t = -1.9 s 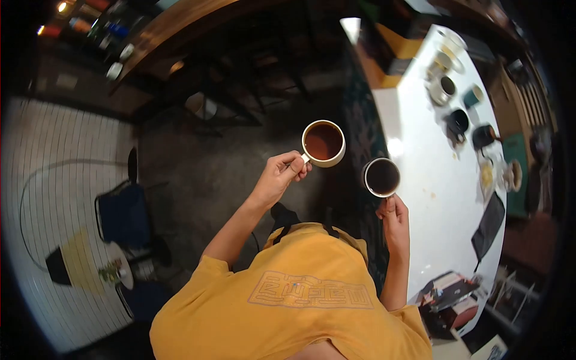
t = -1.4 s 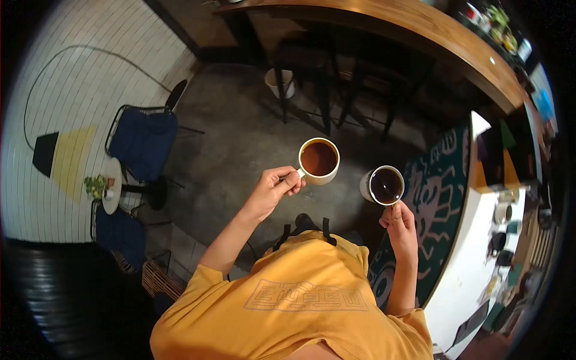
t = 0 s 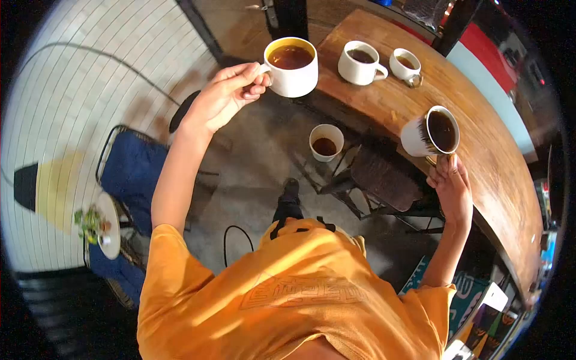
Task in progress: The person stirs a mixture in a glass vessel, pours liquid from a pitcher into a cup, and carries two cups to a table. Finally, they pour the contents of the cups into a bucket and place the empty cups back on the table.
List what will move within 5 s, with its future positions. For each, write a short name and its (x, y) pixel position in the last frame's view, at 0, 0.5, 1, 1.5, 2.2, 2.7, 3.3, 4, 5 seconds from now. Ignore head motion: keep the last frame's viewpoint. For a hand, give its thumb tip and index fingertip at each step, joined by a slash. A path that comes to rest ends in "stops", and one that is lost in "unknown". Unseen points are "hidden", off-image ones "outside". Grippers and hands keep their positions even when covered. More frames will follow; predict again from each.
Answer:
white mug with yellow interior: (291, 67) (336, 13) (370, 23) (373, 30) (379, 31) stops
tall white mug with brown drip glaze and gold handle: (430, 132) (446, 106) (449, 100) (444, 96) (449, 101) stops
large wide white mug: (359, 63) (359, 63) (359, 63) (359, 63) (359, 63) (359, 63) (361, 62) (356, 58) (353, 53)
left hand: (255, 65)/(264, 79) (314, 2)/(315, 10) (352, 10)/(353, 18) (356, 17)/(356, 24) (363, 19)/(363, 28) (351, 22)/(347, 16) (357, 78)/(360, 40) (342, 69)/(360, 38) (362, 76)/(347, 70)
right hand: (455, 154)/(445, 165) (462, 121)/(452, 126) (460, 112)/(455, 113) (456, 108)/(451, 110) (461, 112)/(456, 112) (464, 113)/(458, 112) (412, 73)/(419, 69) (411, 78)/(414, 83) (405, 73)/(398, 83)

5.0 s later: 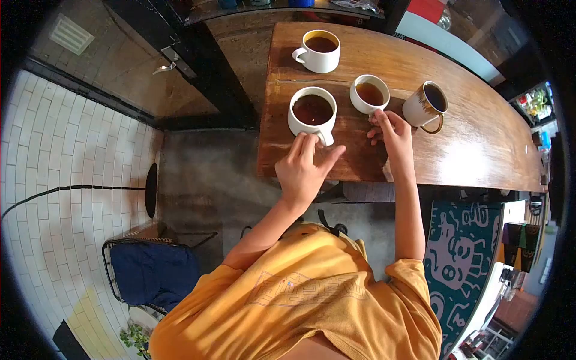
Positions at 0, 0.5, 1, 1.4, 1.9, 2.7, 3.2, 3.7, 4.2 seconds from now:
large wide white mug: (312, 113) (307, 111) (305, 115) (304, 120) (279, 127) (206, 199) (224, 197) (245, 192) (254, 182)
small white cup: (369, 94) (369, 95) (370, 96) (366, 101) (355, 111) (260, 222) (279, 179) (305, 165) (306, 161)
left hand: (338, 148)/(319, 149) (307, 141)/(302, 136) (295, 123)/(298, 136) (276, 120)/(289, 133) (245, 129)/(261, 136) (183, 213)/(196, 213) (208, 200)/(217, 209) (233, 194)/(238, 202) (243, 184)/(248, 191)
right hand: (380, 110)/(372, 121) (381, 111)/(372, 119) (381, 113)/(374, 121) (381, 116)/(371, 124) (372, 131)/(364, 140) (278, 231)/(279, 233) (287, 186)/(285, 189) (306, 166)/(308, 171) (302, 160)/(309, 159)

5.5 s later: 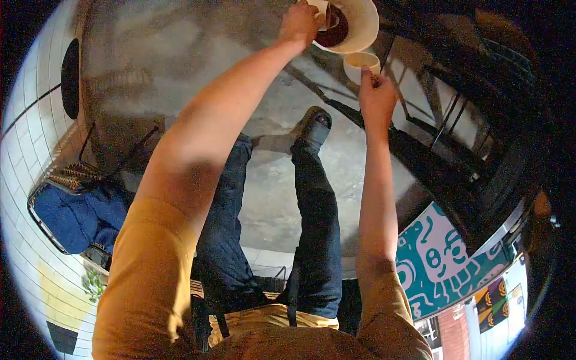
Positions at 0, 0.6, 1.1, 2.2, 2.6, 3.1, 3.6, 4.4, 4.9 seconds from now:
large wide white mug: (316, 13) (321, 7) (327, 3) hidden outside outside (456, 337) (464, 314) (465, 309)
small white cup: (362, 67) (343, 91) (337, 99) hidden outside outside (439, 353) (454, 321) (456, 317)
left hand: (323, 18)/(316, 17) (333, 22)/(336, 14) (321, 4)/outside unknown
right hand: (367, 67)/(368, 81) (345, 101)/(347, 107) (344, 114)/(347, 122) outside outside (397, 356)/(394, 356) (429, 343)/(429, 343) (449, 315)/(449, 313) (451, 311)/(451, 309)

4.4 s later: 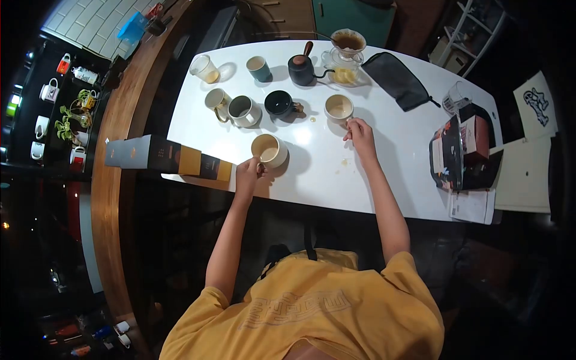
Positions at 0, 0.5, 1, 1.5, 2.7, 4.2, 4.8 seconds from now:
large wide white mug: (269, 150) (274, 138) (274, 136) (278, 149) hidden hidden hidden
small white cup: (338, 109) (336, 98) (335, 97) (342, 114) hidden hidden hidden
left hand: (257, 156)/(263, 167) (261, 145)/(268, 150) (260, 141)/(257, 153) (305, 228)/(301, 233) outside outside outside
right hand: (350, 121)/(346, 126) (347, 110)/(343, 115) (344, 111)/(346, 115) (335, 244)/(332, 249) outside outside outside

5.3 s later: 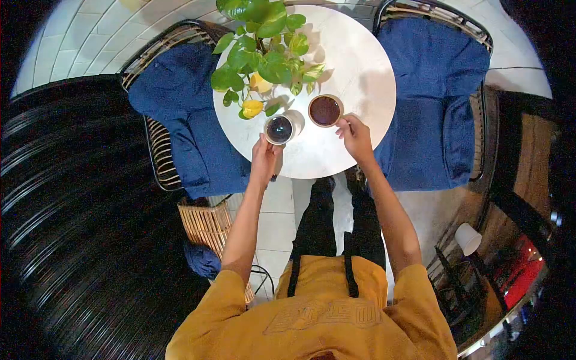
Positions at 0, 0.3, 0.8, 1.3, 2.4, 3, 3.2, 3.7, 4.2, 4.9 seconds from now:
slim white mug with gold handle: (279, 130) (283, 131) (328, 139) (437, 197) (496, 258) (494, 245) (490, 242) (486, 236) (485, 237) (480, 238)
small terracotta cup: (325, 111) (332, 117) (398, 172) (450, 255) (477, 269) (476, 254) (472, 251) (476, 254) (474, 250) (470, 260)
left hand: (261, 132)/(279, 135) (263, 134)/(280, 137) (310, 138)/(322, 142) (443, 203)/(442, 203) (504, 258)/(500, 260) (499, 245)/(496, 245) (495, 242)/(492, 242) (491, 236)/(488, 237) (488, 239)/(485, 239) (482, 243)/(481, 239)
right hand: (341, 120)/(339, 123) (349, 126)/(346, 128) (413, 187)/(408, 189) (449, 270)/(444, 267) (475, 277)/(472, 274) (475, 260)/(472, 258) (471, 256)/(468, 254) (477, 255)/(474, 256) (470, 253)/(472, 252) (469, 260)/(469, 261)

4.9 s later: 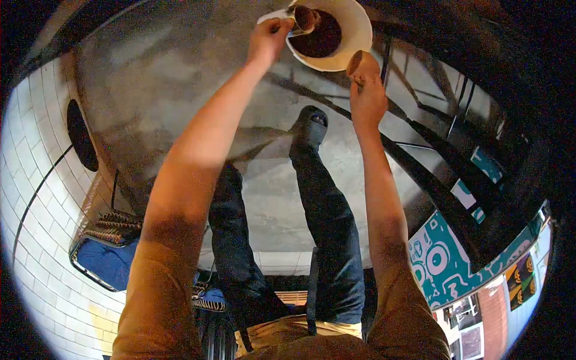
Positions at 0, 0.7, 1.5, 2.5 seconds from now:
slim white mug with gold handle: (286, 21) (287, 17) (299, 13) (138, 314)
small terracotta cup: (363, 67) (356, 86) (331, 105) (209, 308)
left hand: (294, 21)/(286, 23) (311, 19)/(298, 18) (326, 33)/(318, 30) (130, 313)/(129, 313)
right hand: (356, 81)/(364, 75) (346, 98)/(355, 93) (317, 122)/(328, 115) (226, 319)/(226, 316)

